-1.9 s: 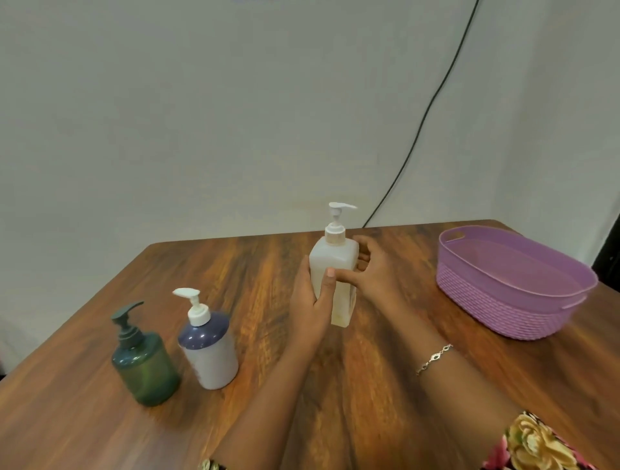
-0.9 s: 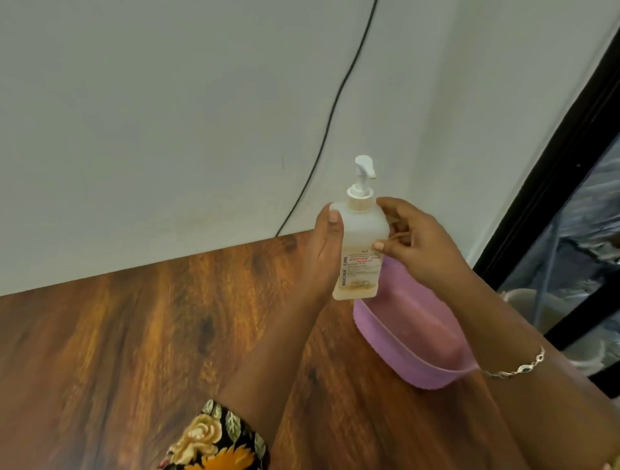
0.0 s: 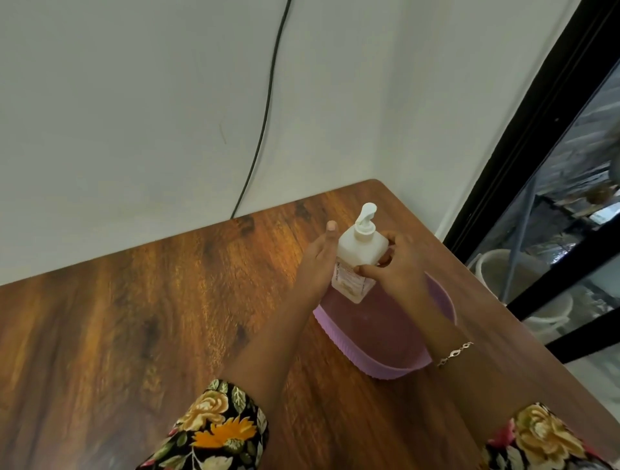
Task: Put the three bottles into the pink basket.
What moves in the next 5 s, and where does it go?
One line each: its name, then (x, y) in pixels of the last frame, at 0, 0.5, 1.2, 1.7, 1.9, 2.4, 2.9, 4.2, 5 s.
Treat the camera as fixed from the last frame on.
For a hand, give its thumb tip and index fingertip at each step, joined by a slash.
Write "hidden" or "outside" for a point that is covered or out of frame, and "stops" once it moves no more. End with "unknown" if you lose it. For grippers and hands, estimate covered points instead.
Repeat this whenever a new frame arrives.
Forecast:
white square pump bottle: (359, 259) (349, 268) (348, 268) stops
navy blue pump bottle: outside outside outside outside outside outside outside (138, 377) (379, 289)
left hand: (334, 224)/(355, 243) (327, 235)/(345, 252) (333, 249)/(329, 244) (270, 312)/(247, 277) (211, 374)/(200, 313) outside outside outside/(53, 379) (331, 274)/(353, 260)
right hand: (354, 268)/(376, 234) (342, 278)/(365, 250) (336, 276)/(370, 243) (316, 291)/(346, 261) (261, 320)/(288, 286) outside/(74, 398) outside (124, 417)/(120, 346) (384, 309)/(368, 248)

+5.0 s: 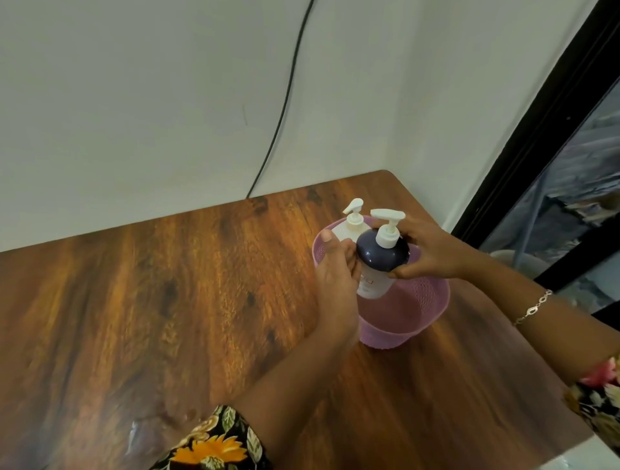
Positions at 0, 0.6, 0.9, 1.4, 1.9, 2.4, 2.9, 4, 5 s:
navy blue pump bottle: (380, 259) (377, 274) stops
dark green pump bottle: outside outside outside outside outside outside outside outside (226, 304)
left hand: (337, 231)/(358, 229) (346, 249)/(360, 254) (346, 250)/(360, 254) (394, 281)/(367, 249) (333, 318)/(310, 279) (156, 368)/(125, 332) outside outside (236, 327)/(198, 284)
right hand: (383, 274)/(373, 223) (392, 284)/(372, 246) (391, 279)/(372, 250) (390, 275)/(384, 232) (342, 291)/(349, 250) (159, 374)/(156, 318) outside outside (192, 334)/(207, 279)

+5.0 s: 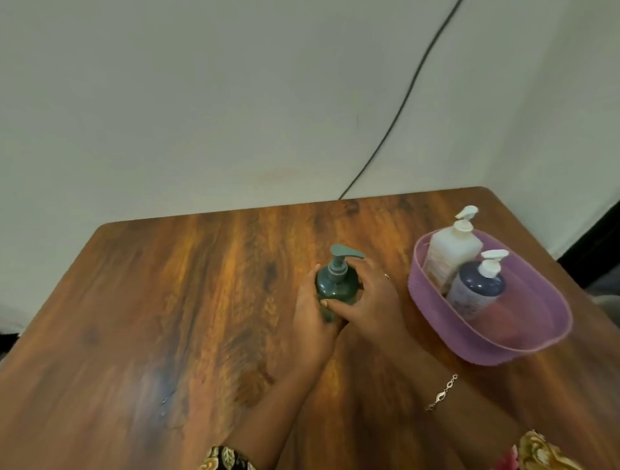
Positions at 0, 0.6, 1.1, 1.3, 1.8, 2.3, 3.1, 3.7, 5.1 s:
dark green pump bottle: (337, 287) (470, 283) (542, 295) (536, 301) (504, 312) (495, 318) (505, 319) (269, 208) (269, 208)
pink plastic basket: (489, 298) (489, 298) (489, 298) (489, 298) (489, 298) (489, 298) (489, 298) (489, 298) (429, 281)
left hand: (354, 307)/(324, 263) (501, 304)/(474, 256) (538, 307)/(550, 260) (528, 301)/(527, 277) (487, 312)/(498, 292) (482, 312)/(496, 291) (485, 305)/(499, 290) (428, 255)/(414, 237) (375, 271)/(372, 255)
right hand: (321, 303)/(334, 260) (498, 292)/(493, 251) (551, 303)/(548, 258) (530, 305)/(546, 275) (500, 301)/(526, 282) (490, 308)/(517, 292) (504, 315)/(520, 291) (565, 353)/(575, 338) (479, 323)/(486, 296)

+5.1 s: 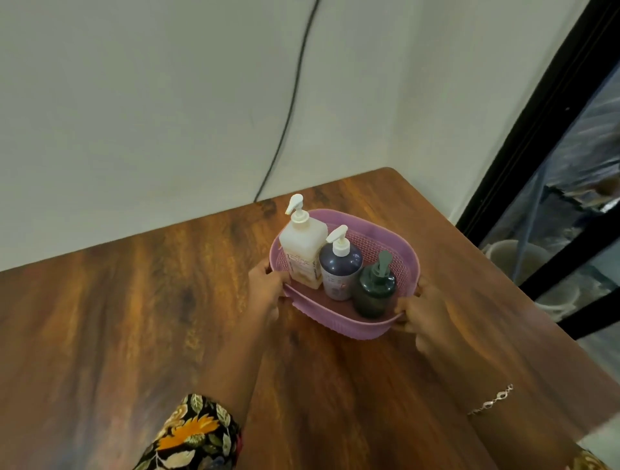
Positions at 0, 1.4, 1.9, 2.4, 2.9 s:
pink plastic basket: (345, 276) (175, 260) (178, 260) (176, 248) (178, 245)
left hand: (291, 278)/(286, 262) (132, 286)/(109, 276) (136, 287)/(112, 279) (134, 272)/(112, 263) (139, 264)/(116, 260)
right hand: (394, 308)/(397, 279) (225, 234)/(219, 221) (227, 233)/(219, 221) (224, 221)/(219, 210) (224, 219)/(221, 208)

